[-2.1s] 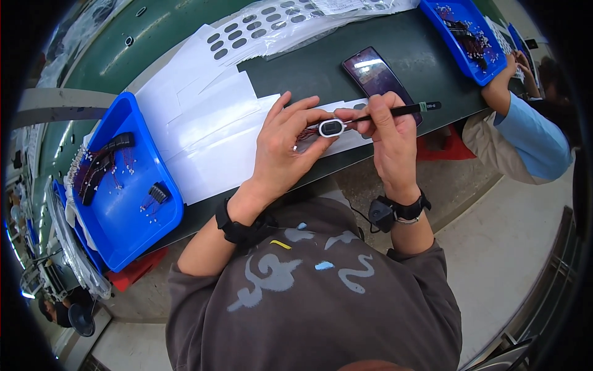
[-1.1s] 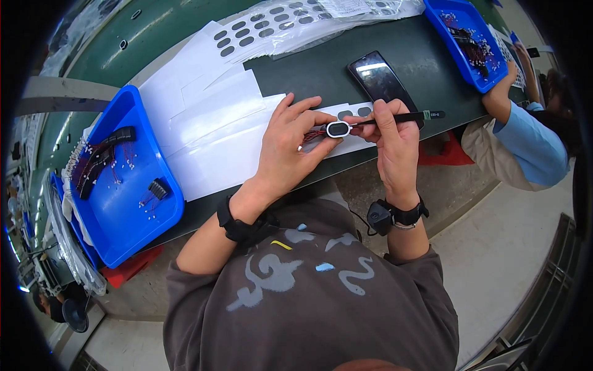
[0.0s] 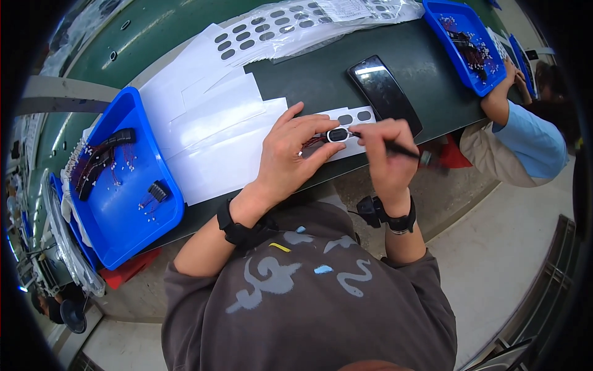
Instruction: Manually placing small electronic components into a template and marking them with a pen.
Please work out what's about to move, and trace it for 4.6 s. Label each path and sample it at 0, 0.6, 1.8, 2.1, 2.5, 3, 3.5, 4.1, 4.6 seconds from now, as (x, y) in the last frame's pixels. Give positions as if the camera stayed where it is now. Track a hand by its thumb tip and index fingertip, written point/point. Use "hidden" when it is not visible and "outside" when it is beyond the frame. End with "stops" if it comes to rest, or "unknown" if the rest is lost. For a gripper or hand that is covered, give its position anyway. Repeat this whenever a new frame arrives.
black tweezers: (397, 148) (399, 132) (401, 132) (401, 132) (400, 141) (361, 182) (374, 158) (355, 159) (365, 162)
stack of small wired speakers: (331, 137) (332, 136) (331, 137) (330, 138) (328, 137) (321, 137) (335, 133) (322, 128) (322, 129)
small oval speaker: (338, 134) (340, 134) (337, 136) (339, 136) (337, 134) (324, 137) (337, 134) (245, 50) (179, 8)
left hand: (335, 147)/(335, 125) (334, 146)/(335, 124) (337, 146)/(337, 126) (336, 148)/(339, 123) (334, 146)/(338, 124) (331, 145)/(337, 122) (326, 140)/(334, 118) (241, 34)/(229, 35) (287, 155)/(280, 145)
right hand: (372, 122)/(372, 132) (386, 117)/(380, 129) (375, 117)/(373, 129) (375, 116)/(372, 129) (374, 124)/(368, 130) (342, 157)/(338, 138) (341, 146)/(349, 137) (329, 140)/(339, 139) (338, 144)/(350, 139)

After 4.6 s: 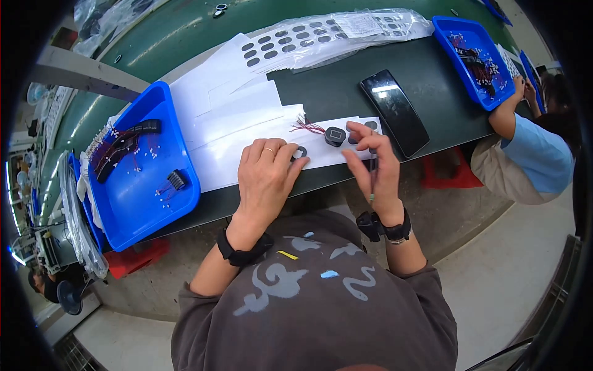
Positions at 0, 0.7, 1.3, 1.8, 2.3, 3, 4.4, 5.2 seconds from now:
black tweezers: (372, 169) (366, 174) (399, 140) (405, 144) (402, 155) (410, 153) (403, 133) (399, 136)
stack of small wired speakers: (335, 136) (320, 139) (340, 137) (336, 139) (336, 138) (337, 137) (342, 134) (336, 140)
small oval speaker: (299, 153) (321, 139) (342, 137) (338, 137) (338, 137) (339, 137) (344, 133) (348, 138)
left hand: (301, 157)/(295, 147) (319, 148)/(324, 130) (340, 147)/(345, 125) (337, 146)/(342, 129) unknown
right hand: (349, 151)/(360, 146) (339, 149)/(347, 141) (369, 138)/(371, 140) (372, 136)/(376, 141) (371, 143)/(374, 146) (381, 141)/(378, 146) (376, 127)/(369, 134) (385, 126)/(375, 134)

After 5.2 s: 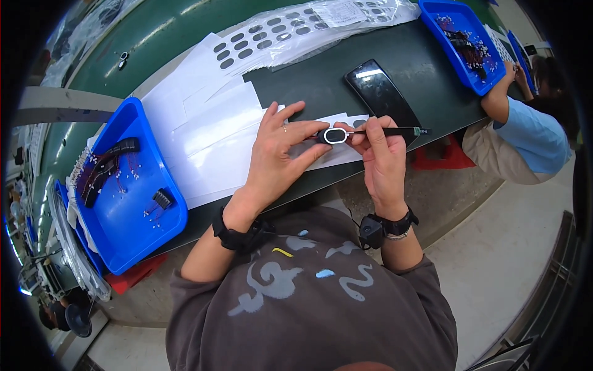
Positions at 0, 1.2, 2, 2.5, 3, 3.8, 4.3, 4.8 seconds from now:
black tweezers: (391, 132) (391, 131) (392, 131) (392, 134) (398, 166) (362, 162) (351, 159) (403, 168)
small oval speaker: (335, 135) (330, 136) (334, 137) (332, 134) (328, 135) (331, 134) (268, 66) (211, 18)
left hand: (321, 149)/(325, 126) (323, 150)/(328, 129) (324, 147)/(326, 127) (325, 148)/(329, 128) (323, 147)/(327, 127) (317, 146)/(330, 128) (278, 79)/(280, 67) (309, 124)/(301, 95)
right hand: (375, 122)/(365, 130) (366, 123)/(361, 129) (367, 121)/(360, 128) (366, 126)/(359, 131) (378, 137)/(370, 119) (339, 145)/(344, 136) (328, 146)/(337, 142) (385, 142)/(384, 134)

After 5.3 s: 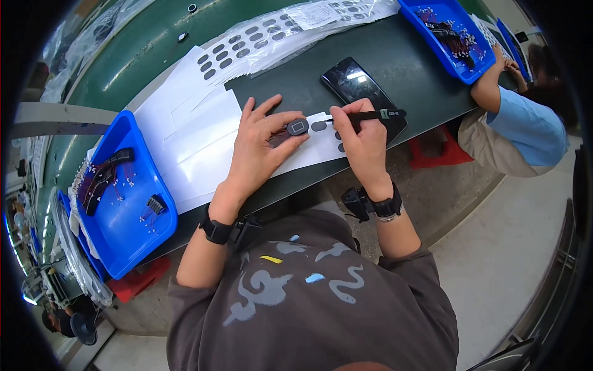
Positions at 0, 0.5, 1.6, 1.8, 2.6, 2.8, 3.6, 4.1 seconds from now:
black tweezers: (367, 115) (371, 121) (367, 121) (372, 122) (366, 146) (387, 136) (360, 127) (361, 128)
stack of small wired speakers: (296, 128) (294, 131) (318, 160) (317, 159) (320, 162) (308, 158) (299, 146) (299, 146)
small oval speaker: (297, 127) (295, 130) (320, 160) (319, 159) (322, 162) (310, 159) (307, 143) (306, 143)
left hand: (303, 141)/(301, 123) (300, 143)/(296, 124) (314, 171)/(322, 151) (310, 171)/(318, 149) (315, 173)/(321, 153) (303, 165)/(310, 145) (306, 156)/(306, 137) (303, 156)/(307, 136)
right hand: (334, 114)/(339, 114) (338, 114)/(345, 123) (338, 116)/(346, 122) (337, 117)/(345, 123) (333, 138)/(340, 139) (365, 126)/(359, 133) (344, 119)/(338, 132) (342, 119)/(338, 133)

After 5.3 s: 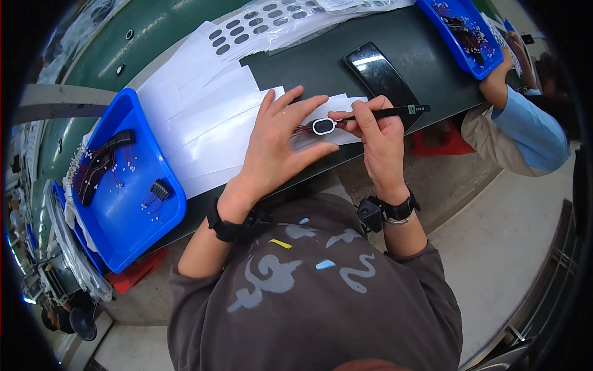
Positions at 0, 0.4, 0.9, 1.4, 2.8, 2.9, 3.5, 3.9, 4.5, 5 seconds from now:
black tweezers: (385, 112) (384, 112) (395, 124) (350, 149) (362, 147) (368, 149) (399, 138) (383, 127) (386, 125) (351, 139)
stack of small wired speakers: (316, 128) (322, 126) (315, 133) (308, 140) (308, 104) (308, 104) (308, 104) (310, 102) (315, 119) (308, 114)
small oval speaker: (322, 126) (326, 121) hidden hidden hidden hidden hidden (173, 21) stops
left hand: (326, 139)/(328, 112) (304, 143)/(320, 127) (305, 138)/(318, 120) (278, 109)/(282, 89) (211, 19)/(203, 21) (209, 19)/(203, 19) (199, 1)/outside (309, 119)/(296, 87) (304, 133)/(323, 95) (303, 129)/(314, 96)
right hand: (358, 104)/(357, 113) (357, 104)/(356, 113) (364, 107)/(358, 114) (318, 136)/(331, 131) (336, 137)/(336, 123) (340, 141)/(339, 126) (373, 129)/(369, 129) (354, 124)/(361, 126) (357, 121)/(362, 122) (332, 127)/(330, 121)

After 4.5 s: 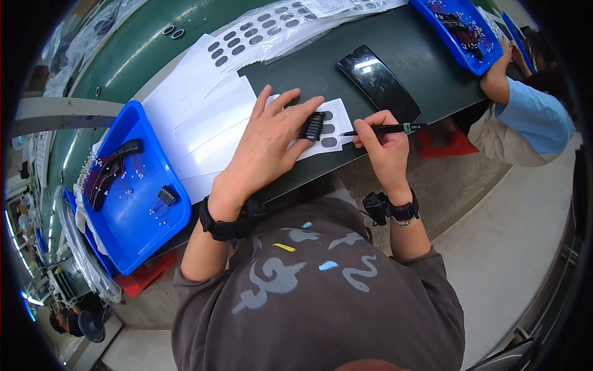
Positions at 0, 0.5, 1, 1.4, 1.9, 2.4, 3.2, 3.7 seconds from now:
black tweezers: (384, 129) (348, 144) (391, 142) (381, 132) (382, 135) (397, 144) (374, 113) (374, 113)
stack of small wired speakers: (312, 126) (306, 121) (298, 134) (306, 132) (311, 133) stops
oval mesh sticker: (329, 142) (329, 142) (329, 142) (329, 142) (329, 142) (334, 144) (320, 134) (319, 134)
left hand: (303, 140)/(319, 102) (302, 136)/(310, 103) (307, 142)/(304, 101) (316, 142)/(317, 116) (318, 141)/(319, 123) stops
right hand: (355, 126)/(360, 127) (329, 133)/(326, 127) (365, 136)/(359, 132) (349, 134)/(355, 135) (353, 138)/(358, 138) (367, 144)/(369, 144) (357, 108)/(354, 119) (355, 109)/(353, 119)

